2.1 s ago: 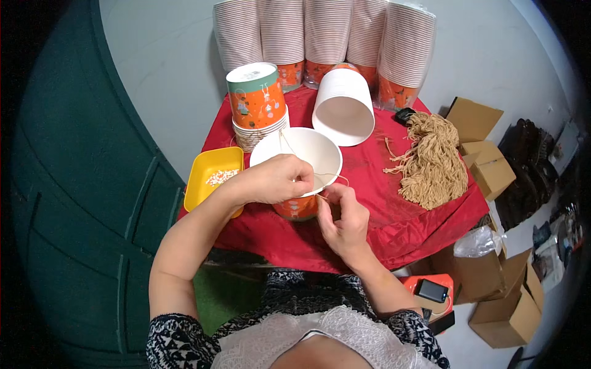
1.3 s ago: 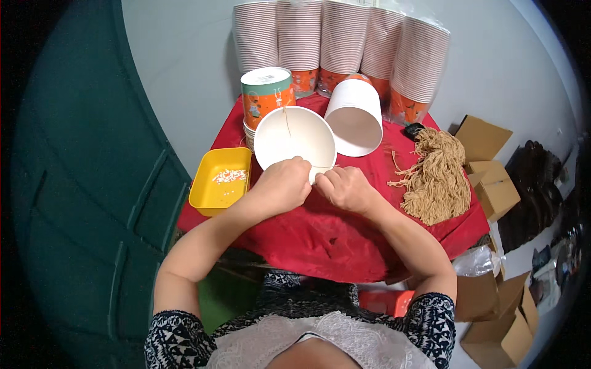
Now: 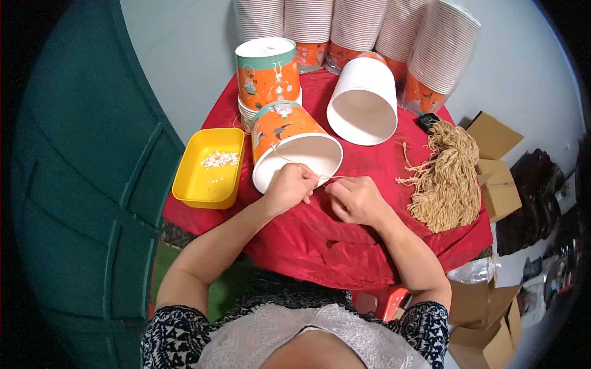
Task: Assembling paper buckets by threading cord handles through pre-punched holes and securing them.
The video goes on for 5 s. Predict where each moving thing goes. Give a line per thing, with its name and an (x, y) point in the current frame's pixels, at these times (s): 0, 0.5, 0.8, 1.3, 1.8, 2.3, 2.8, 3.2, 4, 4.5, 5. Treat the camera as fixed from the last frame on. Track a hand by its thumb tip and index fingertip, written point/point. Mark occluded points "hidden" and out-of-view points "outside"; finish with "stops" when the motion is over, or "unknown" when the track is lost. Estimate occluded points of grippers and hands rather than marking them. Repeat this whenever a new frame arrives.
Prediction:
tan cord: (319, 176) (297, 173) (308, 185) (308, 184) (308, 183) (302, 209) (303, 204) (306, 210) (301, 215) stops
right hand: (334, 199)/(334, 193) (312, 219)/(305, 210) (333, 186)/(335, 183) (326, 185)/(327, 179) (321, 192)/(325, 192) (311, 225)/(310, 226) (328, 185)/(326, 177) (327, 184)/(326, 180) (328, 182)/(324, 174) (329, 179)/(325, 171) (327, 183)/(326, 179)

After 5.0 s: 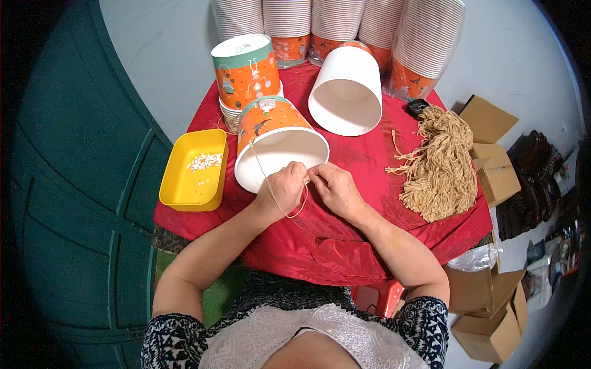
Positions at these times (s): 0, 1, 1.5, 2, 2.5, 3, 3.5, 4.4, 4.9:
tan cord: (285, 214) (281, 209) (276, 205) (282, 200) (294, 199) (301, 198) (298, 196) (293, 192) (293, 196)
left hand: (306, 177)/(299, 176) (293, 172)/(292, 173) (303, 177)/(298, 183) (304, 171)/(301, 177) (305, 178)/(305, 175) (307, 182)/(307, 178) (304, 182)/(304, 178) (302, 175)/(298, 176) (305, 175)/(301, 177)
right hand: (314, 177)/(312, 173) (317, 188)/(317, 181) (317, 192)/(315, 180) (316, 190)/(314, 180) (317, 180)/(313, 179) (318, 182)/(317, 182) (326, 166)/(327, 171) (323, 178)/(319, 172) (319, 177)/(320, 169)

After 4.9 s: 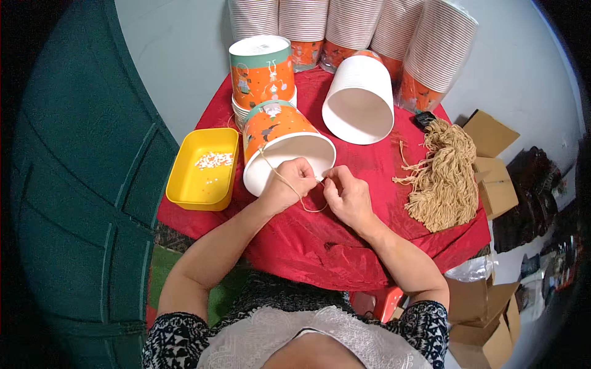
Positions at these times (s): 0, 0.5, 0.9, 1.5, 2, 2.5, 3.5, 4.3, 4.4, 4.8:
right hand: (329, 183)/(330, 175) (322, 184)/(326, 179) (321, 183)/(324, 179) (322, 180)/(325, 179) (323, 183)/(326, 181) (322, 189)/(323, 186) (324, 183)/(323, 188) (328, 194)/(328, 192) stops

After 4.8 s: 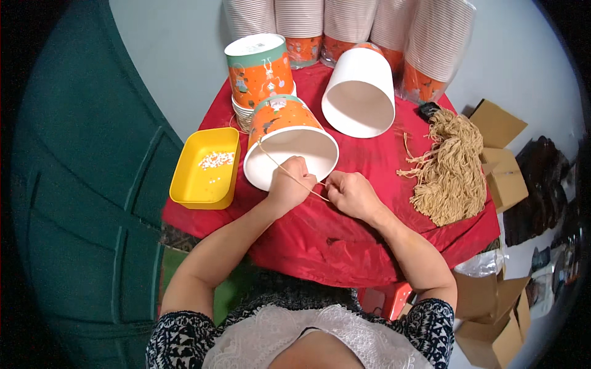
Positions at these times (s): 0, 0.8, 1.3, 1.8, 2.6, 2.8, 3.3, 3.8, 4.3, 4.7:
orange paper bucket: (288, 139) (317, 122) (284, 187) (255, 213) (175, 57) (192, 45) (240, 32) (257, 47) (262, 59) (262, 64)
tan cord: (304, 186) (329, 185) (284, 275) (241, 217) (180, 105) (195, 96) (242, 75) (255, 90) (259, 100) (259, 105)
left hand: (309, 176)/(303, 177) (276, 219)/(274, 225) (200, 201)/(203, 173) (158, 217)/(158, 211) (136, 49)/(135, 53) (160, 33)/(156, 38) (213, 14)/(206, 18) (235, 28)/(231, 29) (242, 42)/(237, 42) (245, 47)/(237, 47)
right hand: (330, 188)/(332, 188) (353, 159)/(344, 166) (331, 195)/(327, 192) (311, 222)/(314, 185) (413, 231)/(416, 217) (411, 231)/(413, 219) (407, 233)/(403, 225) (405, 235)/(401, 230) stops

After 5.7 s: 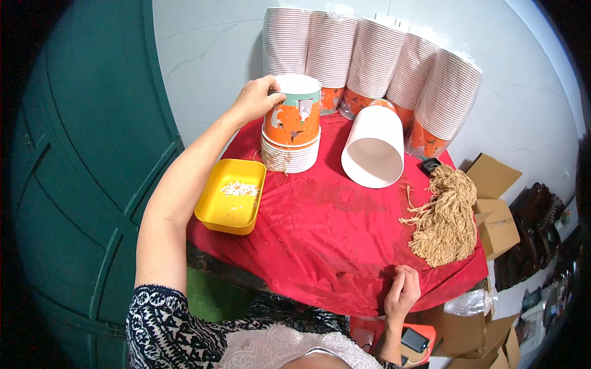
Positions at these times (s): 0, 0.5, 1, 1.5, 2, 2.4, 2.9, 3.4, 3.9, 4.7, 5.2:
orange paper bucket: (372, 162) (372, 162) (372, 162) (372, 162) (372, 162) (372, 162) (364, 160) (373, 164) (372, 171) (337, 191) (327, 187)
left hand: (282, 96)/(275, 91) (282, 99)/(275, 94) (314, 72)/(302, 67) (321, 87)/(309, 77) (306, 74)/(302, 69) (345, 132)/(342, 132) (336, 157)/(330, 158) (342, 163)/(337, 163) (343, 169)/(341, 167) (315, 149)/(311, 149) (314, 137)/(312, 134)
right hand: (401, 274)/(398, 271) (401, 273)/(398, 271) (399, 274)/(396, 272) (396, 277)/(394, 274) (394, 276)/(393, 274) (402, 237)/(403, 231) (386, 177)/(395, 179) (396, 176)/(401, 180) (395, 187)/(394, 189) (361, 276)/(354, 276) (417, 239)/(421, 236)

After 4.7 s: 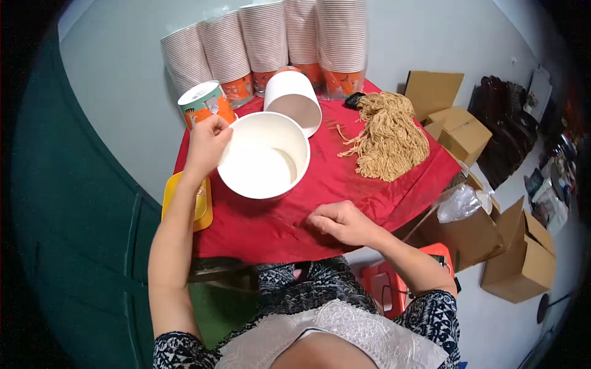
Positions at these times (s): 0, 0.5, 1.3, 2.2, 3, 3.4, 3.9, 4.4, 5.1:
orange paper bucket: (263, 156) (259, 158) (256, 159) (250, 173) stops
tan cord: hidden hidden (343, 147) (336, 203) (335, 207) (333, 206) (341, 189) (338, 194) (335, 202)
left hand: (228, 130)/(226, 132) (227, 123)/(226, 122) (246, 177)/(246, 166) (274, 213)/(279, 241) (276, 225)/(274, 233) (269, 223)/(266, 223) (230, 180)/(228, 181) (233, 178)/(234, 180) (262, 176)/(270, 163)
right hand: (315, 217)/(312, 220) (363, 165)/(366, 161) (350, 155)/(351, 154) (300, 225)/(303, 225) (286, 228)/(286, 228) (288, 224)/(291, 228) (293, 189)/(295, 194) (289, 186)/(292, 193) (282, 182)/(285, 187)

